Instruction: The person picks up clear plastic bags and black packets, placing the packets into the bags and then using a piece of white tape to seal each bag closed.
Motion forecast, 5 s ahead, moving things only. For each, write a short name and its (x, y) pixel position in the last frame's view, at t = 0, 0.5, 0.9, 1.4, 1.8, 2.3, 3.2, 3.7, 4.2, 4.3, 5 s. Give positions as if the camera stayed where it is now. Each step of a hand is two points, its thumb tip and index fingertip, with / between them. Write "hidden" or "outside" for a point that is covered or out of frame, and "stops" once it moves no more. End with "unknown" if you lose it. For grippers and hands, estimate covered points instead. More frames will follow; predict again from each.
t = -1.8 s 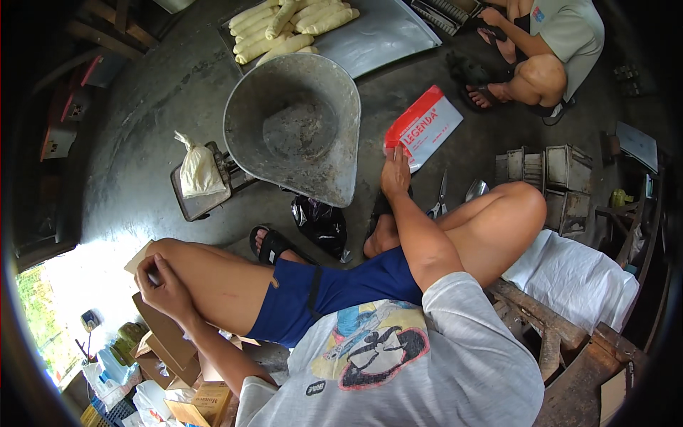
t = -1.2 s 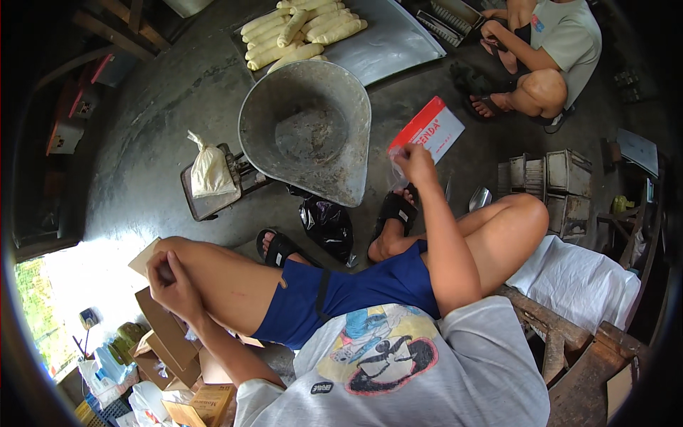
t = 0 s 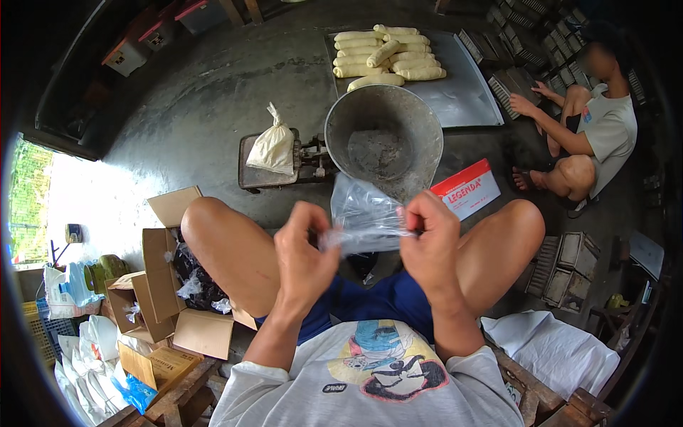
clear plastic bag: (365, 217) (349, 191) (360, 265) (342, 195) (334, 176) (366, 239) (359, 196) (417, 218) (398, 186) stops
plastic packet of black-purple paste: (362, 264) (362, 264) (362, 264) (362, 264) (362, 264) (362, 264) (362, 264) (362, 264) (362, 264) (362, 264) (351, 228)
left hand: (334, 231)/(322, 228) (330, 212)/(319, 212) (340, 270)/(337, 292) (330, 203)/(315, 200) (313, 207)/(302, 201) (313, 226)/(340, 240) (346, 226)/(338, 208) (394, 182)/(387, 194) (394, 139)/(382, 138) (395, 119)/(381, 118) (326, 213)/(318, 217)
right hand: (399, 231)/(408, 229) (390, 200)/(403, 194) (437, 277)/(417, 281) (386, 214)/(399, 200) (387, 198)/(393, 189) (422, 237)/(392, 233) (379, 201)/(390, 185) (438, 214)/(432, 216) (429, 216)/(413, 204) (435, 222)/(417, 213) (352, 213)/(363, 192)

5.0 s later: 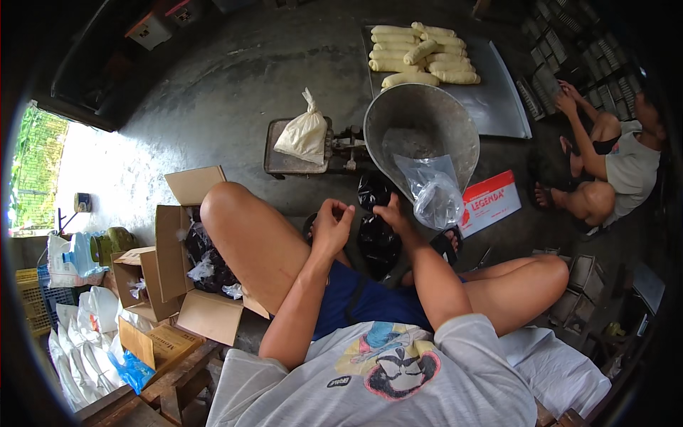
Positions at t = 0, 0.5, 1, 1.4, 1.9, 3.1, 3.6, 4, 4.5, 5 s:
plastic packet of black-purple paste: (378, 226) (371, 268) (420, 369) (469, 311) (476, 316) (423, 248) (417, 238) (421, 243) (417, 251) (409, 241)
left hand: (353, 208)/(344, 211) (395, 276)/(363, 240) (446, 338)/(480, 270) (478, 318)/(507, 245) (500, 349)/(520, 301) (461, 242)/(464, 243) (469, 247)/(470, 245) (463, 246)/(471, 244) (465, 236)/(474, 241) (465, 228)/(474, 242)
right hand: (375, 209)/(388, 189) (370, 280)/(377, 235) (434, 327)/(430, 270) (459, 319)/(467, 283) (459, 373)/(469, 328) (436, 268)/(444, 279) (449, 272)/(446, 253) (440, 271)/(446, 271) (443, 259)/(456, 264) (448, 262)/(449, 251)

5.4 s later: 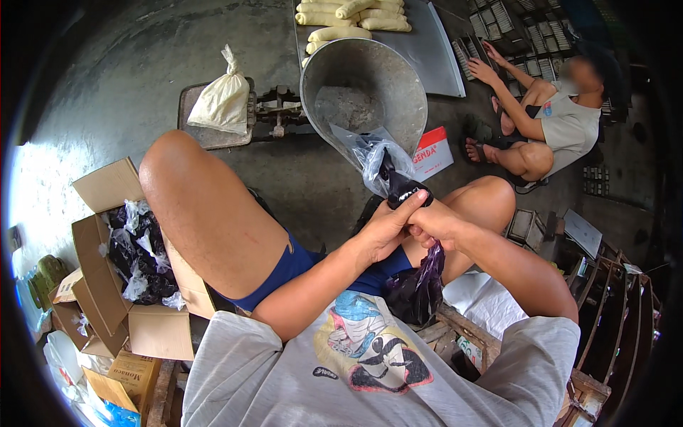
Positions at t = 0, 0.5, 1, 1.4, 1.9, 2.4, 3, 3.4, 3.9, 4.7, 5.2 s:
plastic packet of black-purple paste: (422, 258) (422, 249) (423, 258) (424, 260) (425, 260) (424, 270) (426, 268) (428, 266) (428, 266) (372, 251) (324, 220)
left hand: (422, 191)/(424, 206) (425, 193)/(432, 201) (412, 186)/(425, 211) (409, 182)/(423, 206) (406, 185)/(431, 201) (405, 190)/(420, 206) (411, 197)/(425, 198) (352, 195)/(346, 149) (417, 226)/(418, 207) (365, 266)/(372, 234) (317, 179)/(303, 176)
right hand: (404, 219)/(408, 219) (414, 217)/(408, 205) (401, 215)/(410, 216) (407, 214)/(407, 221) (405, 216)/(409, 223) (401, 207)/(407, 217) (414, 211)/(407, 225) (427, 201)/(412, 196) (412, 204)/(405, 202) (348, 228)/(338, 180) (298, 162)/(298, 152)

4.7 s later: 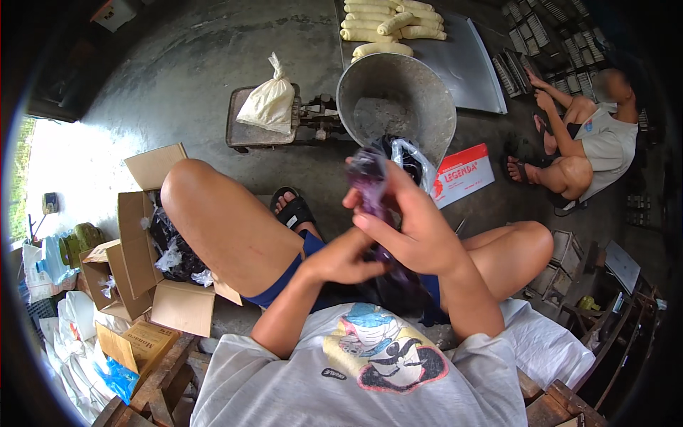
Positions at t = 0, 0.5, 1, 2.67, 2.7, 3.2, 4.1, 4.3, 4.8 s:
clear plastic bag: (410, 162) (410, 162) (410, 162) (429, 167) (429, 163) (429, 131) (430, 207) (484, 208) (499, 255)
plastic packet of black-purple paste: (384, 240) (357, 226) (361, 220) (427, 264) stops
left hand: (385, 266)/(396, 234) (357, 187)/(344, 183) (355, 186)/(347, 183) (416, 156)/(403, 154) (415, 145)/(401, 143) (402, 81)/(391, 75) (402, 285)/(427, 254) (454, 278)/(458, 269) (464, 272)/(473, 244)
right hand: (362, 214)/(357, 170) (337, 166)/(338, 157) (341, 166)/(354, 154) (442, 166)/(453, 173) (439, 159)/(453, 167) (464, 135)/(478, 128) (434, 282)/(426, 228) (461, 260)/(446, 244) (482, 299)/(455, 275)

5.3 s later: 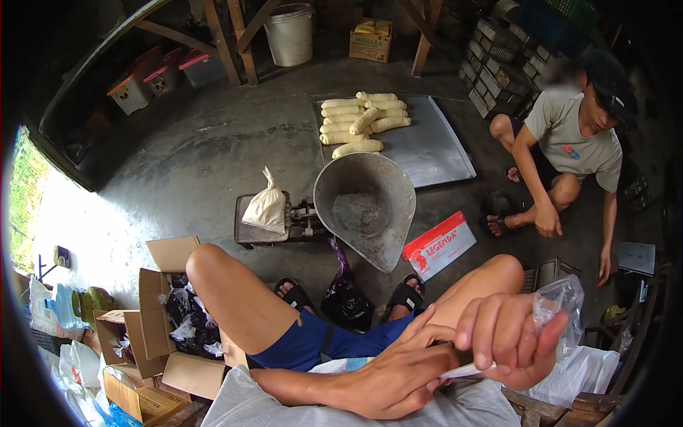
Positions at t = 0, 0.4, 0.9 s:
clear plastic bag: (539, 320) (452, 336) (480, 294)
left hand: (430, 382)/(447, 373) (407, 365)/(428, 349) (390, 351)/(402, 342)
right hand: (578, 303)/(519, 368) (458, 346)/(438, 361) (491, 284)/(452, 337)

